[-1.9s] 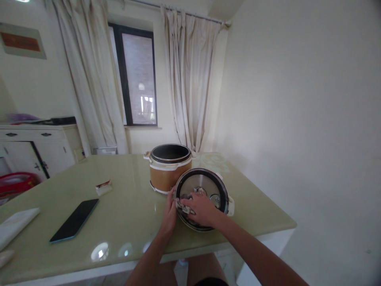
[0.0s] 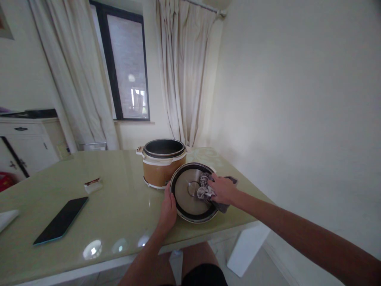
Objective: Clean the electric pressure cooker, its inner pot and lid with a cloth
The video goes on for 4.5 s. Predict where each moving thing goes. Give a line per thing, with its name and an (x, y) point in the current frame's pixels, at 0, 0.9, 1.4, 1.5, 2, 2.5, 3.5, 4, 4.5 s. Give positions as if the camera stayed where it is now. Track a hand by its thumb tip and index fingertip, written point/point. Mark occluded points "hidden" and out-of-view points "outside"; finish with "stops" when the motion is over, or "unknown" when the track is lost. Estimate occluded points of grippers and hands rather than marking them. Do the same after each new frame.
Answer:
gray patterned cloth: (210, 191) (182, 180) (188, 195) (187, 183) (189, 207) (183, 179) (182, 201) (187, 215) (206, 219)
right hand: (212, 197)/(209, 185) (185, 185)/(179, 174) (191, 204)/(188, 190) (188, 192)/(187, 177) (189, 214)/(180, 204) (183, 182)/(181, 172) (182, 206)/(176, 196) (188, 219)/(182, 214) (208, 222)/(203, 219)

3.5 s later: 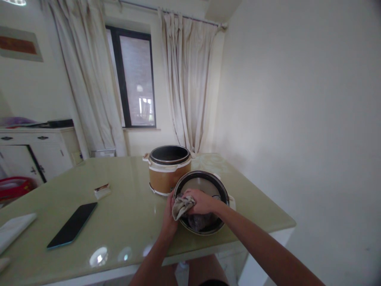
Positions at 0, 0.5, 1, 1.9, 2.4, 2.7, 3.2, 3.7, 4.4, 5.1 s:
gray patterned cloth: (187, 209) (193, 224) (212, 230) (196, 174) (217, 184) (225, 205) (191, 195) (202, 213) (206, 211) (208, 204)
right hand: (187, 215)/(181, 204) (193, 228)/(187, 222) (214, 233)/(208, 229) (188, 185)/(188, 184) (215, 188)/(211, 183) (224, 205)/(219, 200) (192, 200)/(187, 191) (203, 218)/(199, 211) (204, 216)/(200, 210) (206, 208)/(203, 202)

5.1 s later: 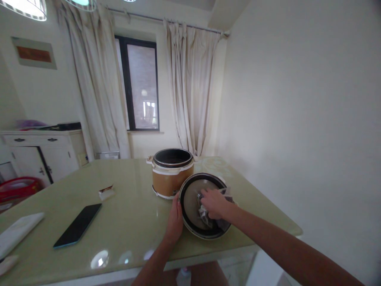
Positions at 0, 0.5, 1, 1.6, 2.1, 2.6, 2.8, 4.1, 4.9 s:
gray patterned cloth: (210, 208) (203, 191) (199, 212) (211, 205) (198, 190) (203, 189) (192, 203) (210, 206) (182, 205)
right hand: (209, 212)/(206, 206) (199, 194)/(198, 189) (193, 219)/(192, 212) (209, 209)/(206, 204) (192, 193)/(191, 187) (201, 192)/(196, 185) (192, 207)/(188, 199) (210, 208)/(206, 203) (182, 206)/(179, 198)

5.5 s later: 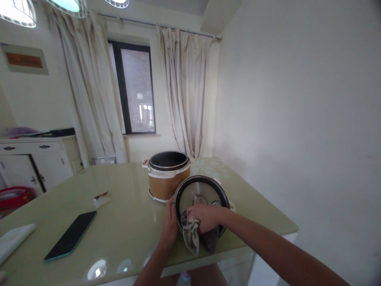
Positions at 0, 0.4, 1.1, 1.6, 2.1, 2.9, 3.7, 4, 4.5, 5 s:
gray patterned cloth: (195, 231) (220, 226) (190, 180) (212, 187) (218, 227) (205, 208) (204, 205) (200, 195) (199, 214) (202, 197)
right hand: (195, 234)/(194, 232) (220, 226)/(214, 222) (185, 194)/(187, 194) (213, 190)/(209, 187) (213, 226)/(210, 222) (206, 208)/(202, 202) (204, 205)/(201, 200) (196, 196)/(195, 191) (197, 219)/(194, 214) (200, 194)/(198, 189)

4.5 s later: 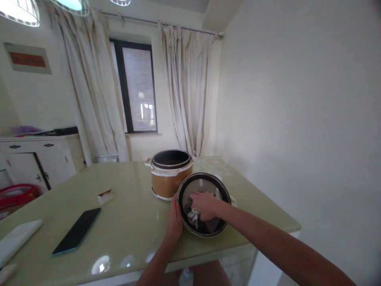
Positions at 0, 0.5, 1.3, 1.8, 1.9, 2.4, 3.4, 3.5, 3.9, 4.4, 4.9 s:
gray patterned cloth: (201, 212) (204, 196) (206, 204) (199, 192) (196, 195) (202, 209) (197, 207) (198, 209) (207, 190) (189, 200) (204, 216)
right hand: (199, 217)/(196, 212) (202, 193)/(200, 188) (206, 205)/(203, 201) (195, 195)/(195, 188) (192, 198)/(192, 192) (202, 212)/(199, 206) (195, 215)/(193, 208) (197, 217)/(194, 209) (205, 189)/(203, 186) (187, 206)/(184, 198) (207, 220)/(203, 216)

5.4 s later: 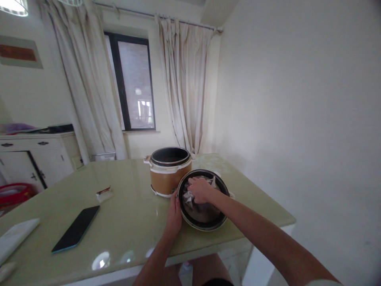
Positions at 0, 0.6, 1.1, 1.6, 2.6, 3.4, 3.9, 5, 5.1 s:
gray patterned cloth: (196, 193) (210, 190) (186, 199) (206, 198) (206, 201) (201, 189) (196, 199) (185, 190) (183, 197)
right hand: (193, 198)/(192, 193) (208, 189)/(206, 187) (185, 205)/(183, 200) (206, 198)/(202, 193) (205, 202)/(201, 197) (196, 193)/(195, 188) (191, 204)/(190, 199) (185, 191)/(182, 186) (182, 200)/(179, 194)

